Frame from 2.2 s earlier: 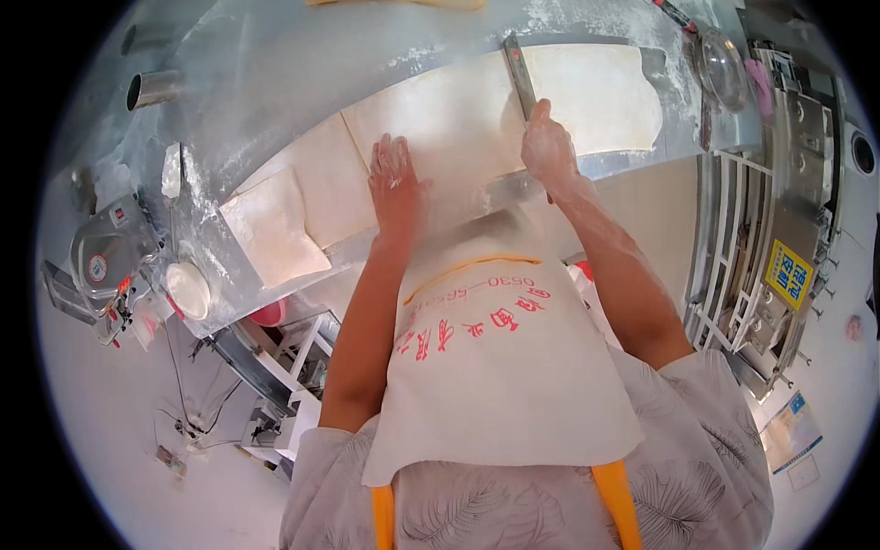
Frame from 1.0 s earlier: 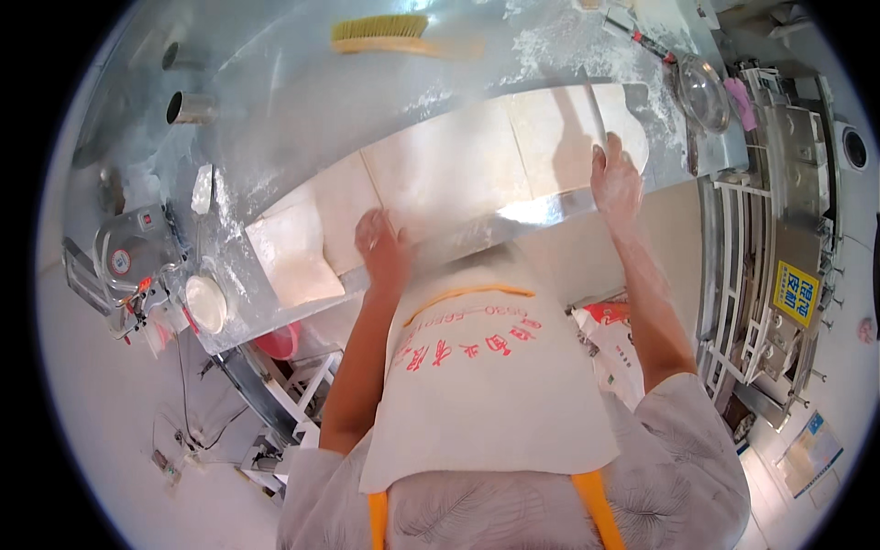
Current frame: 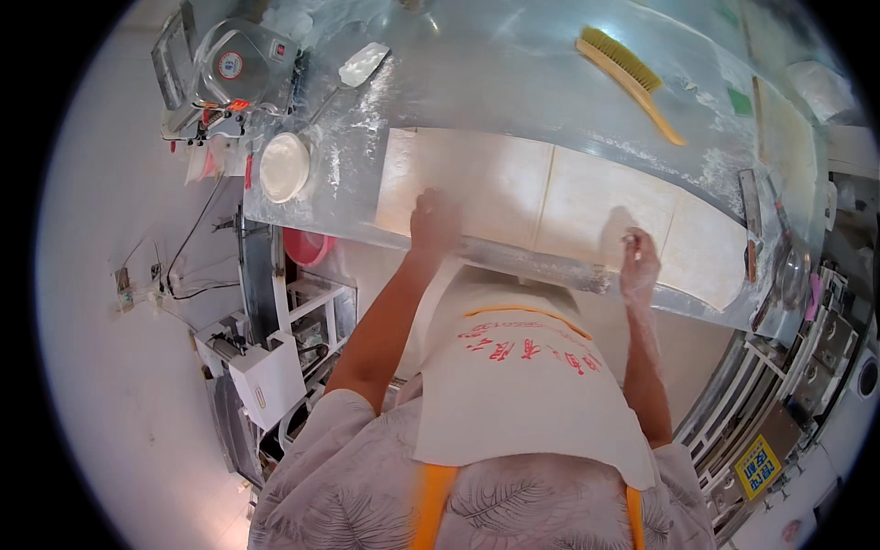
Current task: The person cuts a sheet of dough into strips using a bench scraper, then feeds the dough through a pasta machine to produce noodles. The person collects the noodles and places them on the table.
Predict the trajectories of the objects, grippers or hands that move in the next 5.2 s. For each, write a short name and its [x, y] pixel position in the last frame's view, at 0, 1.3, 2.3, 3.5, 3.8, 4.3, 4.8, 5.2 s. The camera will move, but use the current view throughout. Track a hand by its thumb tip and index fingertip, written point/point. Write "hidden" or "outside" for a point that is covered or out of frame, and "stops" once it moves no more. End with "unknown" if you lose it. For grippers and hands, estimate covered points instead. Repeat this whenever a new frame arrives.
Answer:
rectangular dough sheet: [467, 186] [477, 188] [472, 186] [438, 177] [438, 177] [438, 177] [438, 177] hidden
rectangular dough sheet: [605, 210] [605, 210] [605, 210] [605, 210] [605, 210] [610, 214] [490, 193] [442, 188]
left hand: [457, 210]/[441, 203] [440, 192]/[416, 182] [431, 184]/[424, 181] [390, 169]/[380, 172] [527, 222]/[520, 209] [587, 218]/[582, 212] [458, 191]/[462, 182] [386, 178]/[379, 182]
right hand: [631, 239]/[631, 231] [536, 196]/[551, 189] [544, 199]/[552, 196] [608, 242]/[615, 239] [651, 253]/[664, 247] [654, 250]/[663, 245] [551, 214]/[561, 211] [492, 209]/[509, 208]

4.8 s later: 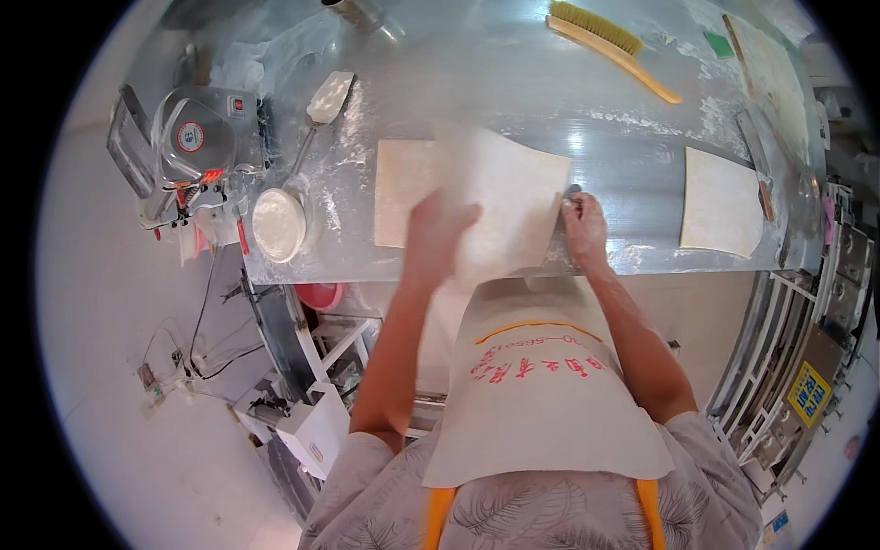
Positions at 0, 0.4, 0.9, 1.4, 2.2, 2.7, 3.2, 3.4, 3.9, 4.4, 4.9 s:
rectangular dough sheet: [502, 199] [448, 204] [451, 197] [412, 187] [412, 187] [412, 187] hidden hidden hidden hidden hidden
dough sheet with uneven edge: [720, 201] [720, 201] [720, 201] [720, 201] [703, 209] [523, 206] [445, 201] [446, 197] [450, 197] [447, 200] [483, 155]
left hand: [475, 210]/[475, 199] [389, 211]/[383, 216] [382, 197]/[370, 203] [526, 202]/[522, 196] [688, 200]/[673, 205] [465, 211]/[460, 200] [381, 203]/[374, 208] [379, 201]/[372, 203] [385, 198]/[375, 192] [392, 192]/[382, 195] [427, 130]/[410, 129]
right hand: [567, 204]/[576, 198] [508, 214]/[523, 209] [509, 211]/[520, 207] [735, 229]/[738, 230] [731, 226]/[725, 214] [597, 231]/[592, 198] [506, 226]/[518, 205] [509, 225]/[518, 207] [518, 218]/[526, 210] [495, 208]/[515, 205] [529, 171]/[547, 168]

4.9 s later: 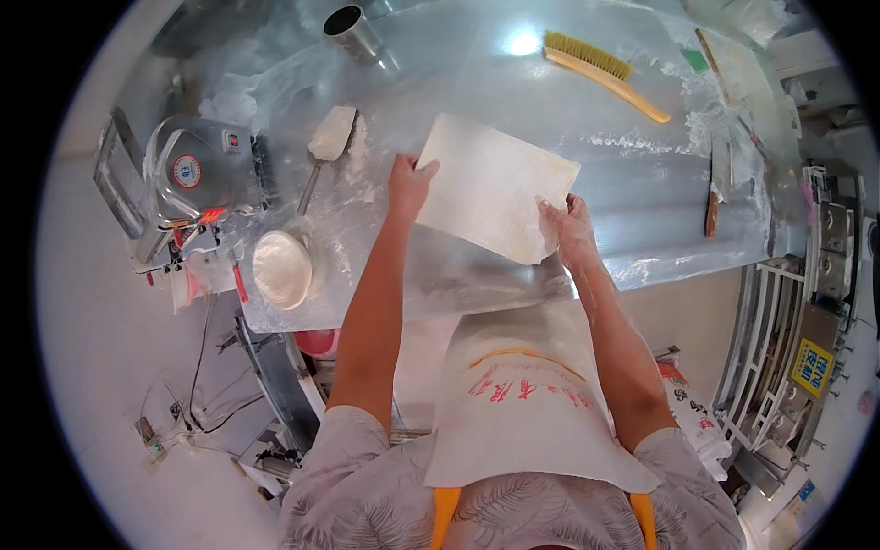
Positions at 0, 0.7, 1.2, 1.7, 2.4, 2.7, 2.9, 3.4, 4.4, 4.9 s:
cleaver with wooden handle: [719, 179] [719, 179] [719, 179] [719, 171] [554, 126] [472, 145] [468, 147] [470, 154] [517, 175] [516, 168]
dough sheet with uneven edge: [492, 187] [511, 174] [510, 178] [489, 190] [511, 180] stops
left hand: [436, 163]/[418, 163] [449, 151]/[434, 145] [439, 156]/[427, 149] [426, 162]/[411, 160] [435, 154]/[430, 160] [437, 154]/[433, 160] [438, 155]/[434, 160] [439, 159]/[438, 166] [438, 156]/[432, 159] [435, 152]/[429, 161]
right hand: [542, 200]/[556, 196] [566, 208]/[575, 216] [562, 208]/[567, 216] [699, 199]/[712, 199] [589, 158]/[592, 150] [515, 167]/[509, 154] [516, 172]/[506, 157] [515, 180]/[503, 163] [568, 207]/[557, 190] [554, 189]/[553, 182]

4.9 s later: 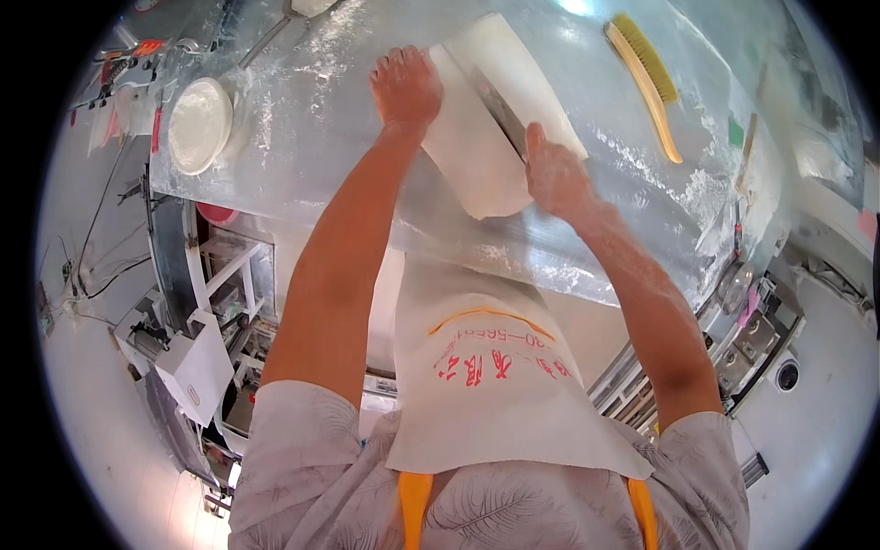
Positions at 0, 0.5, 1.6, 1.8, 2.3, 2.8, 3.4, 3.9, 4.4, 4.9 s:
cleaver with wooden handle: [505, 117] [523, 164] [625, 244] stops
stack of dough strips: hidden hidden [616, 283] [570, 215] [513, 103] [517, 92] [526, 100] stops
metal flour scoop: [305, 8] [305, 8] [305, 8] [305, 8] [305, 8] outside [523, 17] [629, 364] [550, 483] [523, 488]
left hand: [425, 56]/[412, 63] [425, 55]/[409, 61] [599, 325]/[594, 249] [584, 181]/[566, 109] [468, 47]/[452, 30] [279, 47]/[273, 41] [431, 58]/[430, 50] [583, 357]/[589, 345] [526, 472]/[536, 467] [518, 431]/[520, 424]
right hand: [533, 159]/[536, 151] [545, 210]/[546, 201] [612, 251]/[614, 245] [619, 236]/[583, 202] [557, 164]/[570, 161] [552, 148]/[579, 164] [539, 136]/[564, 157] [590, 355]/[584, 335] [537, 470]/[538, 464] [508, 483]/[508, 480]

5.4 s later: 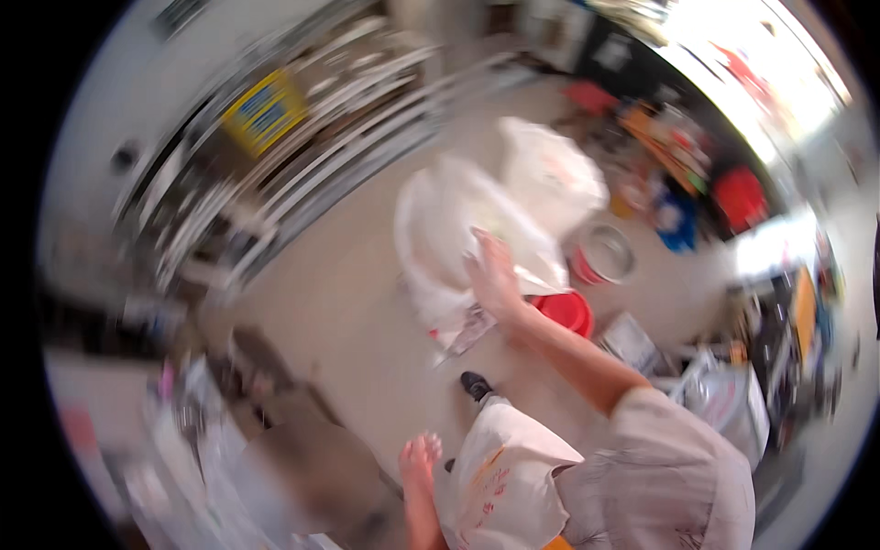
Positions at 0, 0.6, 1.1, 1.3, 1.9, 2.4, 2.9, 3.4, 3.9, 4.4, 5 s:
left hand: [418, 438]/[422, 436] outside outside outside outside outside outside outside outside outside unknown
right hand: [468, 259]/[474, 236] [356, 482]/[346, 466] [365, 549]/[360, 542] outside outside outside outside outside outside outside unknown

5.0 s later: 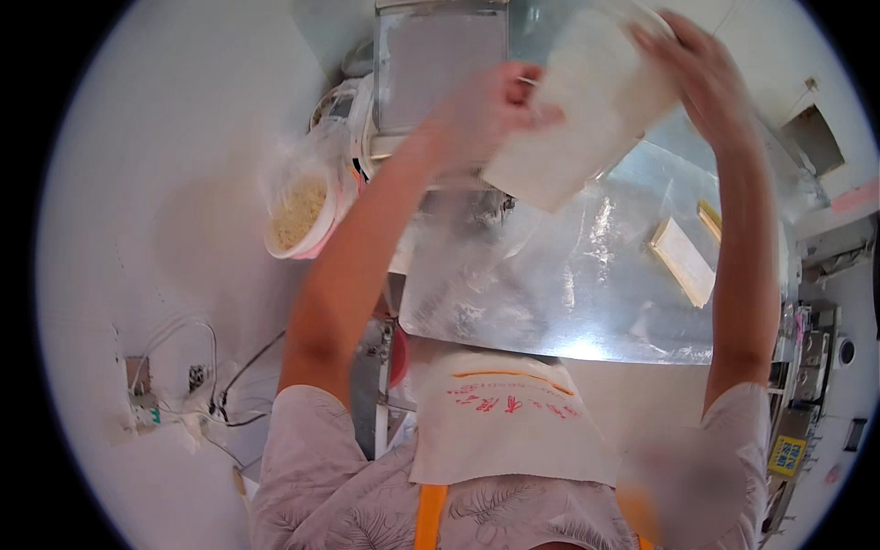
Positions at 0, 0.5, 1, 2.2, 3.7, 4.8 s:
single dough strip: [584, 110] [463, 29] [458, 68] [431, 81] hidden hidden
left hand: [554, 116]/[547, 93] [440, 24]/[450, 26] [474, 52]/[417, 27] [464, 65]/[410, 45] [480, 76]/[436, 54] [478, 92]/[426, 55]
right hand: [645, 37]/[633, 38] outside outside [528, 142]/[510, 147] [445, 206]/[445, 185] [488, 280]/[479, 269]

